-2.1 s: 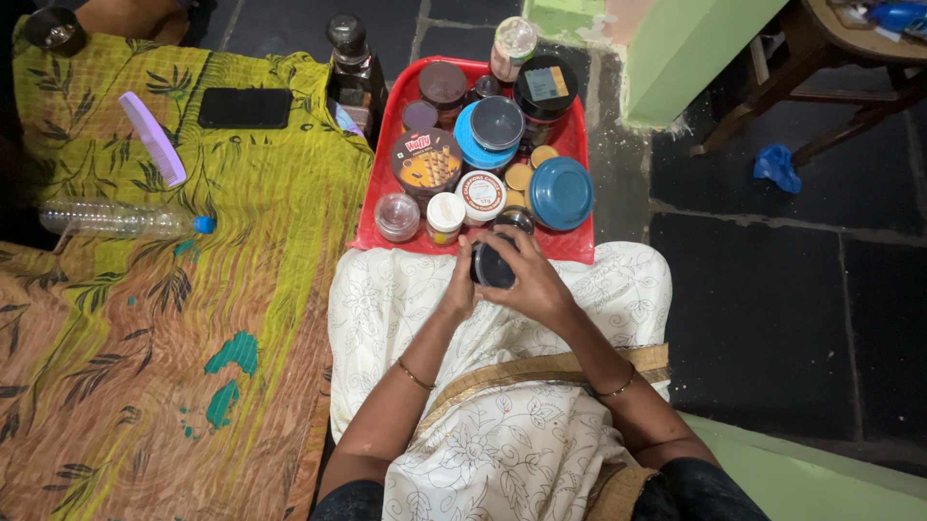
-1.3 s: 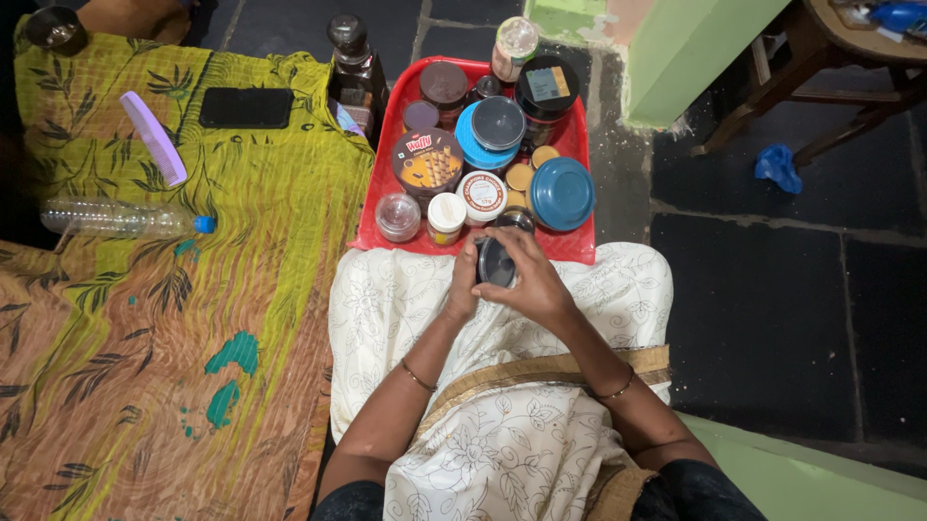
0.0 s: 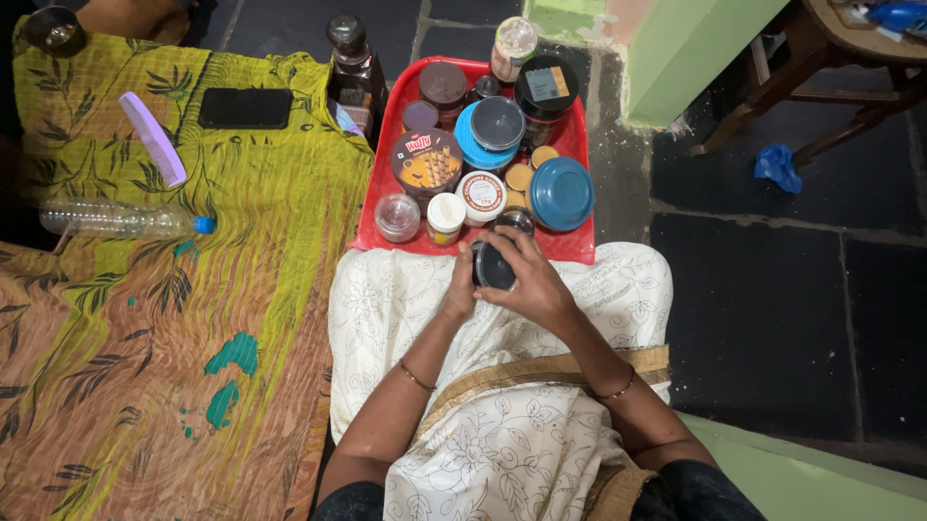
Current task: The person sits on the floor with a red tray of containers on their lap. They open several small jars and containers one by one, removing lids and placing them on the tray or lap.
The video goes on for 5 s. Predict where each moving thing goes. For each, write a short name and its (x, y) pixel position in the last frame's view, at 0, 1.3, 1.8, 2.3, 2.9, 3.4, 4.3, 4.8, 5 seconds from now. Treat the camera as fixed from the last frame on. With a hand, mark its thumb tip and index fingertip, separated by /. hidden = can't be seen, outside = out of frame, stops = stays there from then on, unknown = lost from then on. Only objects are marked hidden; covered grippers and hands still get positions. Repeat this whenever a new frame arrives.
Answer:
left hand: (458, 242)/(496, 238) (459, 242)/(501, 242) (459, 241)/(502, 241) (473, 254)/(492, 235) (458, 240)/(499, 239) (463, 242)/(493, 232) (454, 236)/(501, 240) (470, 256)/(495, 232) (470, 251)/(494, 231)
right hand: (478, 300)/(484, 234) (478, 304)/(479, 236) (480, 297)/(485, 233) (479, 292)/(493, 223) (479, 304)/(481, 238) (480, 293)/(491, 228) (480, 308)/(475, 244) (478, 286)/(500, 222) (477, 288)/(498, 224)

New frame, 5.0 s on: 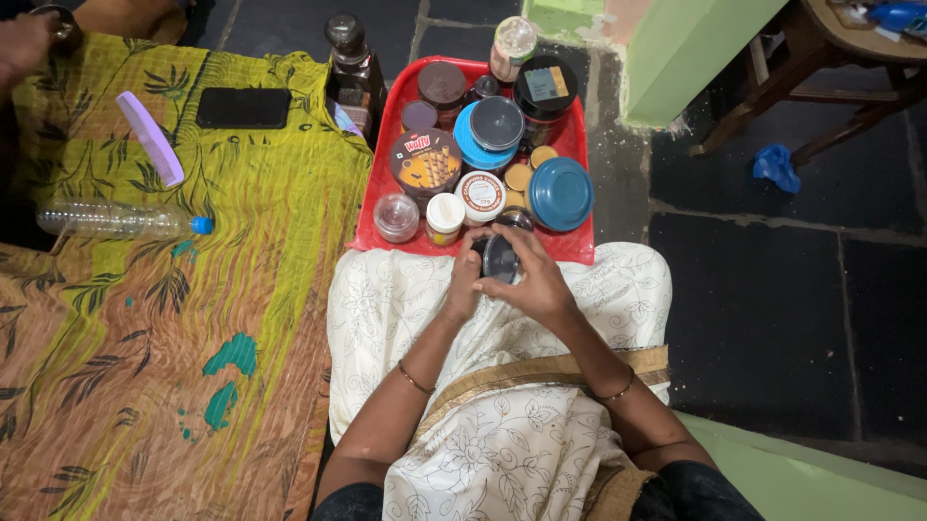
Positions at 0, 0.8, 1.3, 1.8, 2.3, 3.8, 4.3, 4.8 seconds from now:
clear round plastic lid: (501, 259) (491, 268) (498, 262) (500, 262) (493, 268) (490, 243) stops
left hand: (470, 251)/(493, 231) (456, 238)/(499, 240) (456, 241)/(492, 232) (467, 243)/(491, 235) (470, 232)/(500, 245) (505, 277)/(487, 221) (503, 273)/(491, 223) (487, 263)/(490, 220)
right hand: (477, 288)/(498, 224) (478, 307)/(477, 241) (476, 293)/(491, 226) (476, 293)/(491, 226) (482, 303)/(478, 237) (497, 260)/(490, 246) stops

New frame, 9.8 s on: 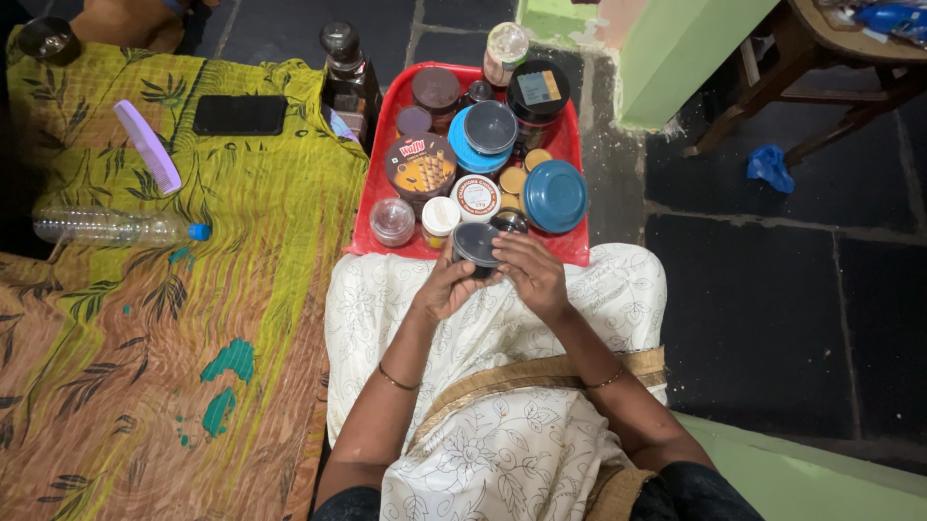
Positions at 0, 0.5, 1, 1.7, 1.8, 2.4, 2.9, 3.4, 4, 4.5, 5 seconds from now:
small black plastic cup: (478, 250) (477, 249) (477, 250) (475, 254) (475, 254) (477, 254) (484, 255) (491, 257) (496, 257) stops
clear round plastic lid: (479, 243) (478, 244) (479, 244) (477, 249) (477, 248) (479, 248) (502, 231) (534, 224) (506, 254) (503, 257) (501, 265)
left hand: (472, 262)/(475, 225) (476, 266)/(474, 216) (476, 268)/(474, 221) (463, 263)/(481, 226) (462, 264)/(482, 226) (466, 267)/(483, 228) (477, 272)/(487, 232) (478, 274)/(487, 231) (483, 273)/(492, 232) stops
right hand: (497, 266)/(494, 252) (493, 270)/(492, 257) (495, 267)/(493, 257) (496, 270)/(490, 255) (497, 272)/(491, 256) (501, 267)/(494, 257) (526, 251)/(521, 239) (564, 225)/(557, 215) (528, 236)/(524, 229) (520, 241)/(520, 232) (508, 249)/(512, 239)

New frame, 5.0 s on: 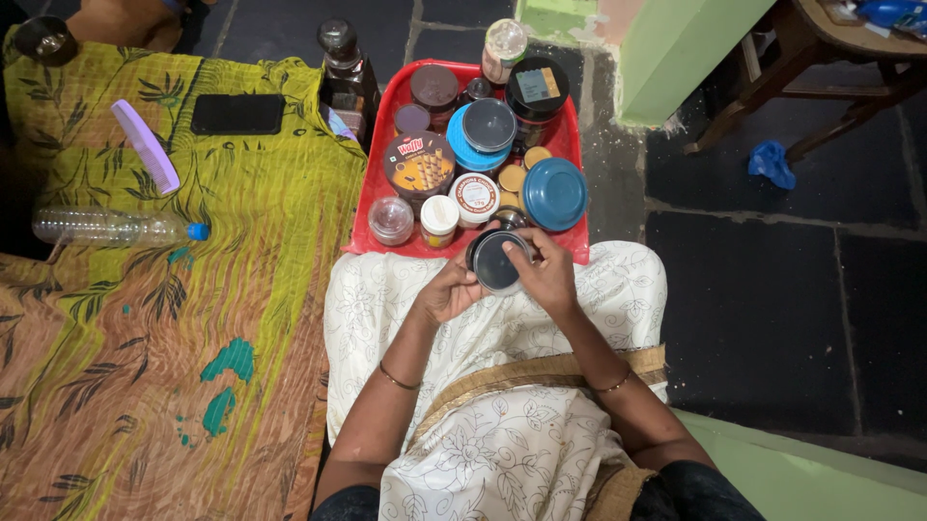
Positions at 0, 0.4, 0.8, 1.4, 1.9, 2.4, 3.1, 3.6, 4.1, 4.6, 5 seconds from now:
small black plastic cup: (498, 259) (504, 263) (554, 232) (592, 210) (596, 191) (604, 159) (601, 167) (606, 167) (609, 171) (642, 165) (599, 177)
clear round plastic lid: (500, 262) (504, 266) (558, 232) (602, 211) (606, 193) (613, 159) (608, 169) (613, 169) (618, 173) (655, 169) (603, 178)
teal round plastic container: (555, 194) (555, 194) (555, 194) (555, 194) (553, 187) (553, 180) (556, 192) (561, 191) (563, 194) (581, 192) (478, 160)
left hand: (474, 276)/(497, 228) (474, 277)/(501, 237) (482, 271)/(505, 238) (464, 250)/(486, 235) (464, 252)/(486, 236) (473, 254)/(490, 237) (559, 236)/(562, 184) (574, 227)/(539, 149) (574, 196)/(536, 155) (591, 191)/(541, 162) (469, 166)/(429, 153)
right hand: (507, 246)/(511, 236) (512, 251)/(517, 239) (577, 222)/(583, 215) (616, 207)/(601, 203) (619, 187)/(614, 180) (627, 154)/(627, 156) (622, 166)/(620, 167) (626, 167)/(620, 164) (630, 172)/(622, 165) (667, 172)/(655, 159) (619, 170)/(616, 168)

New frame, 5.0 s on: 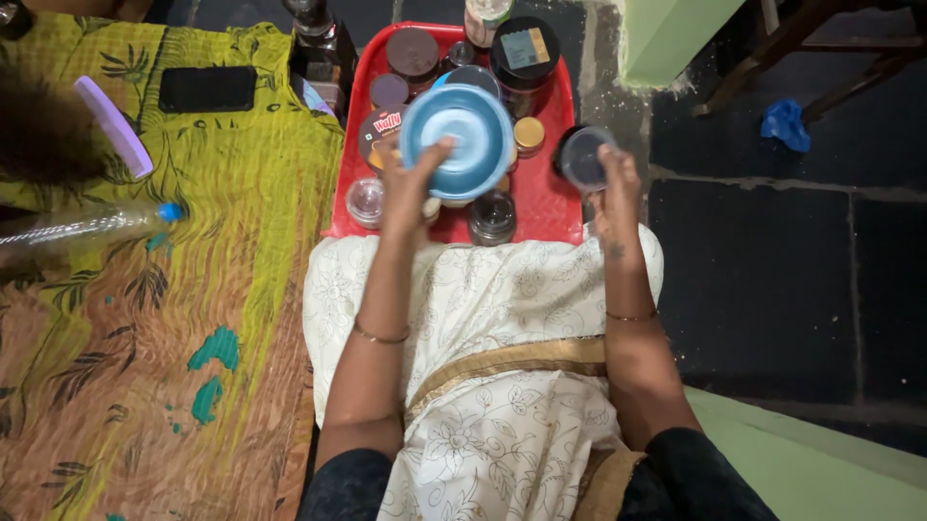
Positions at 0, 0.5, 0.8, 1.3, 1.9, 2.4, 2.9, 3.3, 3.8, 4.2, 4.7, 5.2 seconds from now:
small black plastic cup: (585, 156) (541, 217) (540, 224) stops
clear round plastic lid: (589, 158) (542, 216) (540, 222) stops
teal round plastic container: (456, 142) (394, 209) (445, 259) (503, 319) stops
clear jar with copper-brown lid: (366, 203) (366, 203) (366, 203) (366, 203) (366, 203) (375, 204) (350, 206) (385, 218) (464, 239) (460, 245) (453, 250) (448, 247)
left hand: (447, 148)/(408, 136) (382, 212)/(359, 202) (434, 256)/(415, 230) (507, 318)/(489, 286) (394, 219)/(355, 194) (398, 215)/(349, 169) (372, 207)/(311, 180) (414, 232)/(352, 218) (480, 271)/(435, 231) (480, 277)/(434, 234) (457, 280)/(428, 233) (441, 273)/(424, 229)
right hand: (607, 149)/(605, 146) (548, 201)/(559, 203) (545, 211)/(559, 209) (561, 193)/(572, 185) (576, 186)/(579, 176) (567, 186)/(572, 175) (569, 181)/(572, 177) (572, 178)/(576, 167) (500, 220)/(489, 192) (481, 235)/(479, 193) (459, 246)/(473, 217) (453, 241)/(467, 217)

